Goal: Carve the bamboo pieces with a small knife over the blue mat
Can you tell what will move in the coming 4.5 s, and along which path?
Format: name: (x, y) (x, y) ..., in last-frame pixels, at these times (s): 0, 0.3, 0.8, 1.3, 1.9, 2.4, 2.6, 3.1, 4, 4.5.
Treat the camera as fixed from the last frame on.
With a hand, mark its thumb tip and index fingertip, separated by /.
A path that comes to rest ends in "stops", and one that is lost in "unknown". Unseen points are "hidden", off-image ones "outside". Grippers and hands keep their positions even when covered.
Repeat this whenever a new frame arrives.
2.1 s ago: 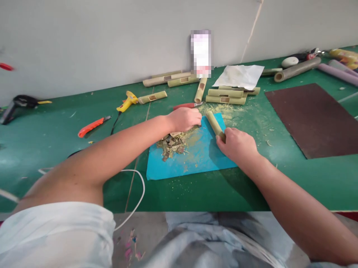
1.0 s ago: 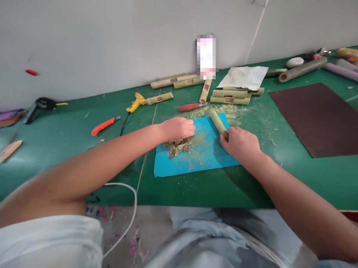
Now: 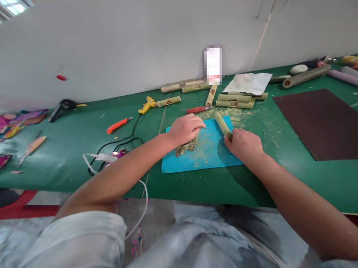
notched green bamboo tube: (225, 130) (226, 131) (226, 132) (225, 131) (226, 131) (222, 140) (220, 140) (219, 143) stops
small dark folded sandpaper: hidden (213, 142) hidden hidden hidden (197, 123) (203, 127) (207, 131) (201, 126) (212, 123)
left hand: (185, 127)/(189, 129) (198, 140)/(196, 142) (193, 144)/(189, 146) (181, 160)/(179, 162) (185, 160)/(184, 161) (184, 125)/(184, 125) (188, 128)/(188, 129) (192, 132)/(190, 136) (186, 128)/(187, 128) (197, 126)/(199, 127)
right hand: (211, 137)/(217, 139) (211, 137)/(216, 139) (211, 138)/(216, 139) (211, 137)/(217, 139) (211, 137)/(217, 139) (213, 149)/(219, 147) (211, 151)/(219, 149) (207, 153)/(217, 153) (201, 154)/(210, 155) (155, 213)/(162, 211)

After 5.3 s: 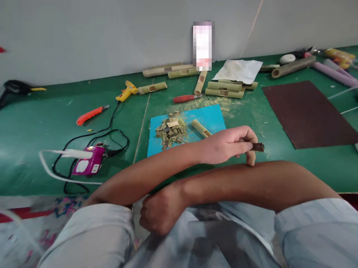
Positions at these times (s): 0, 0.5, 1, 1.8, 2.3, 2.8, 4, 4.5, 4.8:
small dark folded sandpaper: (256, 147) (258, 155) (261, 160) (195, 102) (190, 127) (192, 125) hidden (198, 128) (188, 121)
left hand: (238, 146)/(238, 150) (240, 152)/(238, 155) (243, 159)/(242, 162) (180, 109)/(180, 110) (179, 125)/(181, 125) (180, 128)/(182, 124) (185, 130)/(186, 131) (184, 130)/(188, 129) (176, 123)/(178, 122)

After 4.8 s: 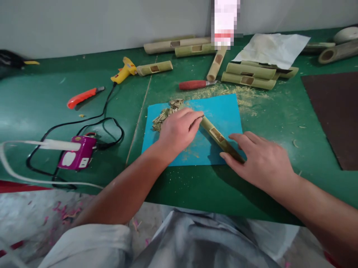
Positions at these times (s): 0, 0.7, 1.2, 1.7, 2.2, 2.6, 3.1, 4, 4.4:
left hand: (185, 119)/(188, 117) (192, 127)/(193, 126) (191, 126)/(192, 125) (190, 126)/(192, 125) (191, 127)/(192, 126) (190, 126)/(191, 126) (190, 126)/(190, 126) (192, 130)/(193, 130) (189, 126)/(193, 122)
right hand: (209, 151)/(217, 146) (210, 151)/(210, 143) stops

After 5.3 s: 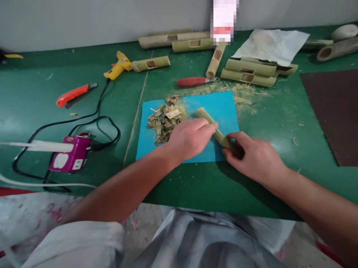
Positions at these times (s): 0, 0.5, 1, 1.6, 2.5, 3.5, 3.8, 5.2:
left hand: (199, 131)/(200, 129) (195, 129)/(195, 128) (192, 123)/(192, 122) (190, 121)/(190, 120) (191, 122)/(191, 121) (191, 121)/(194, 120) (193, 125)/(195, 122) (196, 131)/(195, 130)

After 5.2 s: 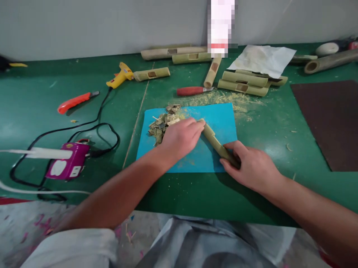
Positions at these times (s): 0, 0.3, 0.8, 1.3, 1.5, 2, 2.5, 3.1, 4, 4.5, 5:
small dark folded sandpaper: hidden hidden hidden (213, 138) (213, 138) hidden hidden (174, 108) (178, 108) (182, 114) hidden
blue mat: (189, 138) (189, 138) (189, 138) (189, 138) (189, 138) (188, 139) (190, 139) (197, 140) stops
left hand: (194, 138)/(193, 137) (191, 134)/(191, 133) (192, 136)/(194, 132) (196, 142)/(198, 137) (196, 143)/(198, 137) (196, 144)/(198, 137) (197, 143)/(199, 137) (157, 106)/(161, 108) (161, 105)/(165, 111) (166, 111)/(169, 115) (188, 128)/(190, 126)
right hand: (209, 160)/(211, 153) (209, 160)/(211, 153) (209, 159)/(211, 154) (221, 143)/(222, 136) (221, 144)/(221, 136) (219, 141)/(218, 131) (224, 139)/(221, 121) (215, 152)/(215, 137) (208, 158)/(205, 148) (209, 158)/(206, 147) (208, 161)/(206, 149)

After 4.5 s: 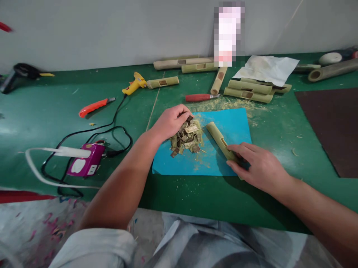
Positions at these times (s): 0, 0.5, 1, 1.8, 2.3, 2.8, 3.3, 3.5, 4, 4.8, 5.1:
small dark folded sandpaper: (189, 118) hidden hidden hidden hidden (208, 133) (205, 135) (203, 132) (205, 132) (207, 132) (208, 134)
left hand: (174, 115)/(177, 118) (196, 131)/(197, 129) (200, 137)/(202, 135) (198, 136)/(200, 134) (197, 136)/(198, 134) (194, 134)/(196, 131) (196, 133)/(198, 130) (192, 131)/(197, 127) (188, 134)/(190, 132) (194, 135)/(196, 133) (195, 136)/(197, 134)
right hand: (215, 160)/(212, 150) (214, 163)/(212, 151) (215, 164)/(213, 155) (214, 166)/(214, 155) (214, 166)/(215, 155) (221, 159)/(222, 156) (220, 155)/(221, 148) (222, 155)/(220, 151) stops

